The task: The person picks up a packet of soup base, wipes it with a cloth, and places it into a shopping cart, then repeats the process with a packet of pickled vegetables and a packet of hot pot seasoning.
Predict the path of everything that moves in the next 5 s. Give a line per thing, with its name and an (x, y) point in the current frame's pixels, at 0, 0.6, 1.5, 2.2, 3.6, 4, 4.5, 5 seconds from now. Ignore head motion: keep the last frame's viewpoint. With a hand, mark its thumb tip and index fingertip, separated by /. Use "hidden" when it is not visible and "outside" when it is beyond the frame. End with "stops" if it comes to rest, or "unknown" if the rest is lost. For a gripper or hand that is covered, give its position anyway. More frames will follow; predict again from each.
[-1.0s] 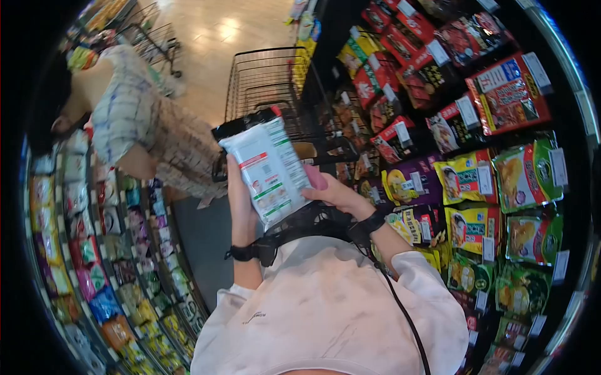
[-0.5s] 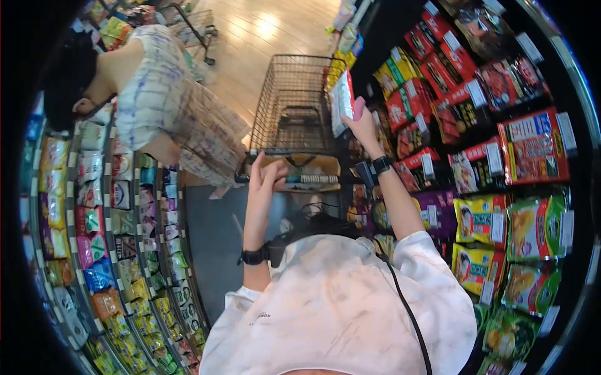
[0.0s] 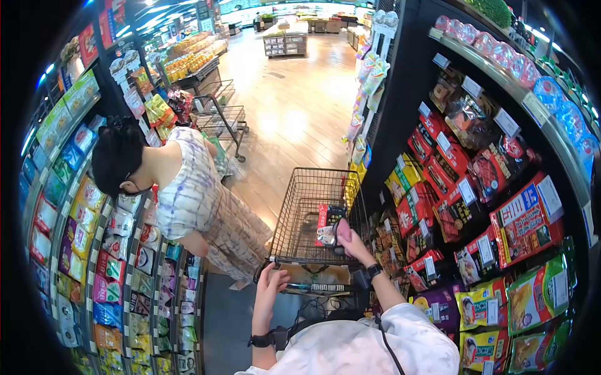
red and black soup base packet: (477, 256) (477, 256) (445, 266) (386, 275) (383, 270) (379, 278) (384, 289) (362, 264)
pink cloth with black trim: (341, 233) (462, 289) (451, 296) (405, 282) hidden (396, 288) (414, 255) (407, 273)
left hand: (277, 273)/(274, 264) (324, 288)/(331, 282) (380, 286)/(381, 277) (392, 292)/(391, 267) (373, 265)/(374, 255) (382, 273)/(377, 251) (384, 285)/(395, 279) (337, 270)/(361, 256)
right hand: (339, 238)/(341, 234) (454, 290)/(460, 289) (448, 298)/(454, 292) (395, 299)/(405, 279) (400, 294)/(399, 285) (394, 297)/(397, 274) (410, 268)/(408, 253) (400, 283)/(394, 268)

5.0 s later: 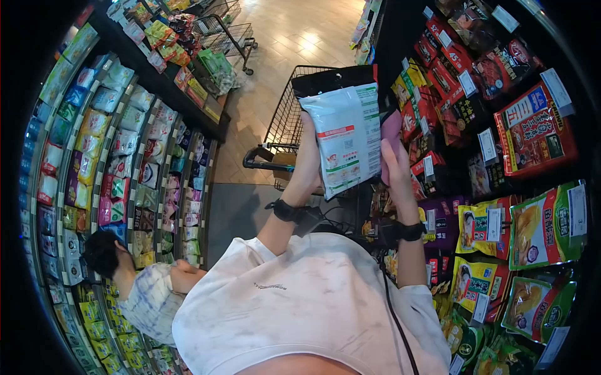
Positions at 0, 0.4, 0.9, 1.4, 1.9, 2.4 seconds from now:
red and black soup base packet: (344, 130) (345, 133) (350, 126) (355, 139) (339, 132) (368, 145)
pink cloth with black trim: (391, 139) (394, 154) (377, 166) (392, 149) (405, 168) (401, 165)
left hand: (302, 112)/(337, 111) (298, 114)/(337, 115) (372, 142)/(345, 112) (340, 123)/(353, 123) (319, 130)/(326, 125) (357, 132)/(361, 136)
right hand: (381, 146)/(376, 133) (375, 166)/(391, 135) (363, 173)/(379, 161) (377, 155)/(383, 142) (404, 166)/(403, 157) (406, 157)/(396, 153)

